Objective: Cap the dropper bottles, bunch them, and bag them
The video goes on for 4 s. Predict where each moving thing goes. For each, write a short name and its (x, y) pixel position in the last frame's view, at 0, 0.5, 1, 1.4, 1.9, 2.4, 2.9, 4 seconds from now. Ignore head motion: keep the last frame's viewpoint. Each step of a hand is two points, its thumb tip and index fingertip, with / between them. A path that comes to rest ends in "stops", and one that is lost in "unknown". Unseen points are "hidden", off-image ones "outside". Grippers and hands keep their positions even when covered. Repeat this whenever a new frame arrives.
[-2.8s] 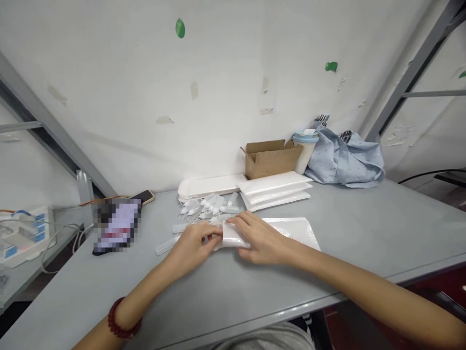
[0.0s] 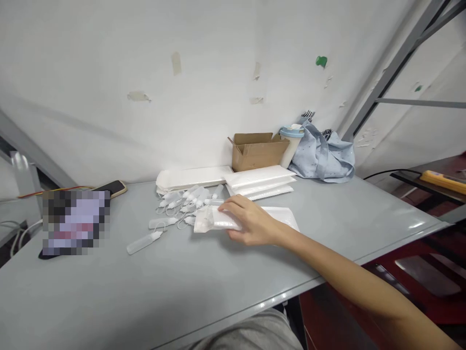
white padded mailer bag: (249, 220) (249, 220) (250, 219) (258, 222) (250, 223) (250, 237) (246, 234) (275, 213)
right hand: (232, 231)/(220, 215) (232, 231)/(220, 215) (231, 232)/(220, 215) (231, 235)/(219, 220) (232, 236)/(218, 221) (227, 262)/(207, 239) (223, 248)/(209, 235) (247, 204)/(252, 206)

